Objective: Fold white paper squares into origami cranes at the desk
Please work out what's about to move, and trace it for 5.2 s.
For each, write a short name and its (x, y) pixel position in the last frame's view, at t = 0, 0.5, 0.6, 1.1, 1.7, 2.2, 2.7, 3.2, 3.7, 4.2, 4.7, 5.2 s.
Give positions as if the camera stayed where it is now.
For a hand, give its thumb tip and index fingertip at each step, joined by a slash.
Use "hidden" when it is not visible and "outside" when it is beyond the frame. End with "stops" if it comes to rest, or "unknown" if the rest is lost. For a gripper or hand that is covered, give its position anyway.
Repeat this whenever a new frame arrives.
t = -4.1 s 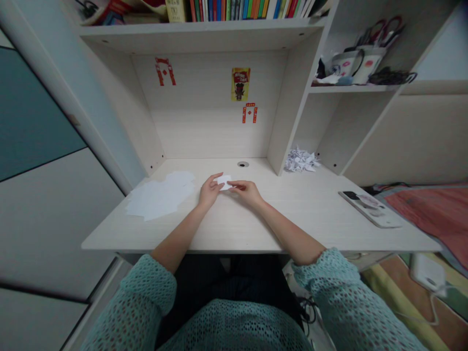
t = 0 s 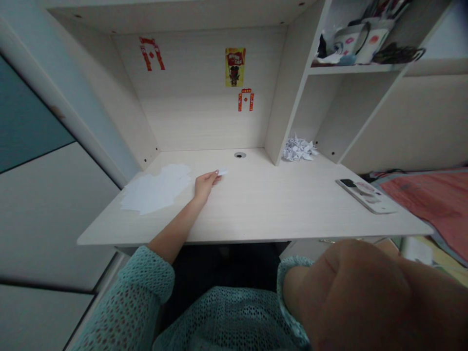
folded white paper square: (222, 173) (222, 172) (221, 172) (223, 171) (231, 175) stops
left hand: (218, 172)/(220, 174) (219, 172)/(220, 174) (219, 172)/(220, 174) (221, 175)/(222, 173) (228, 181)/(229, 177) (228, 178)/(228, 174) stops

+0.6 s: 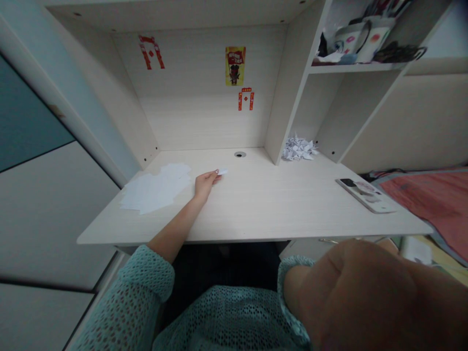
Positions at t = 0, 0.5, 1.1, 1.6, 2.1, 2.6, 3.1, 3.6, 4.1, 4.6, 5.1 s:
folded white paper square: (222, 172) (223, 170) (231, 174) stops
left hand: (219, 171)/(220, 173) (221, 174)/(223, 173) (228, 180)/(229, 177) (228, 177)/(229, 174) (228, 176)/(228, 173) (227, 175)/(227, 171) (229, 177)/(228, 172) (230, 178)/(228, 171) (228, 177)/(227, 170) (228, 176)/(228, 171) (231, 178)/(230, 173)

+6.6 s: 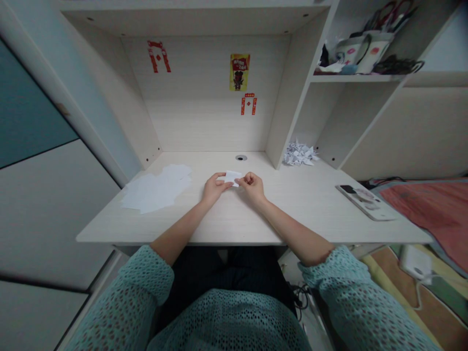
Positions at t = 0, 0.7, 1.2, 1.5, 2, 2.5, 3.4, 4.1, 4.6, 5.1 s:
left hand: (234, 184)/(228, 176) (233, 183)/(230, 175) (233, 184)/(230, 176) (232, 183)/(229, 176) (229, 180)/(230, 180) (225, 179)/(223, 173) (227, 181)/(228, 172) stops
right hand: (237, 180)/(248, 183) (238, 180)/(246, 180) (235, 184)/(246, 178) (237, 181)/(246, 177) (237, 181)/(235, 178) (229, 178)/(230, 176) stops

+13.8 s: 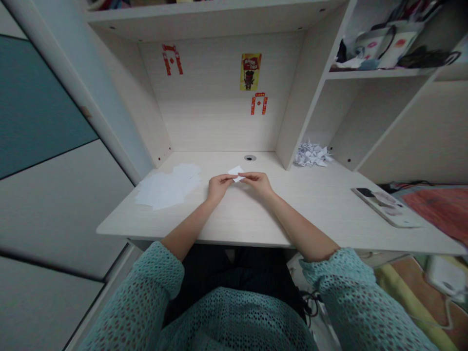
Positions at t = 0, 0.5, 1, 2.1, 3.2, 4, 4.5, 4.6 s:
left hand: (235, 181)/(237, 177) (234, 179)/(234, 176) (234, 176)/(233, 175) (235, 177)/(227, 174) (237, 180)/(231, 180) (232, 180)/(229, 179) (233, 179)/(230, 175) (232, 177)/(230, 174)

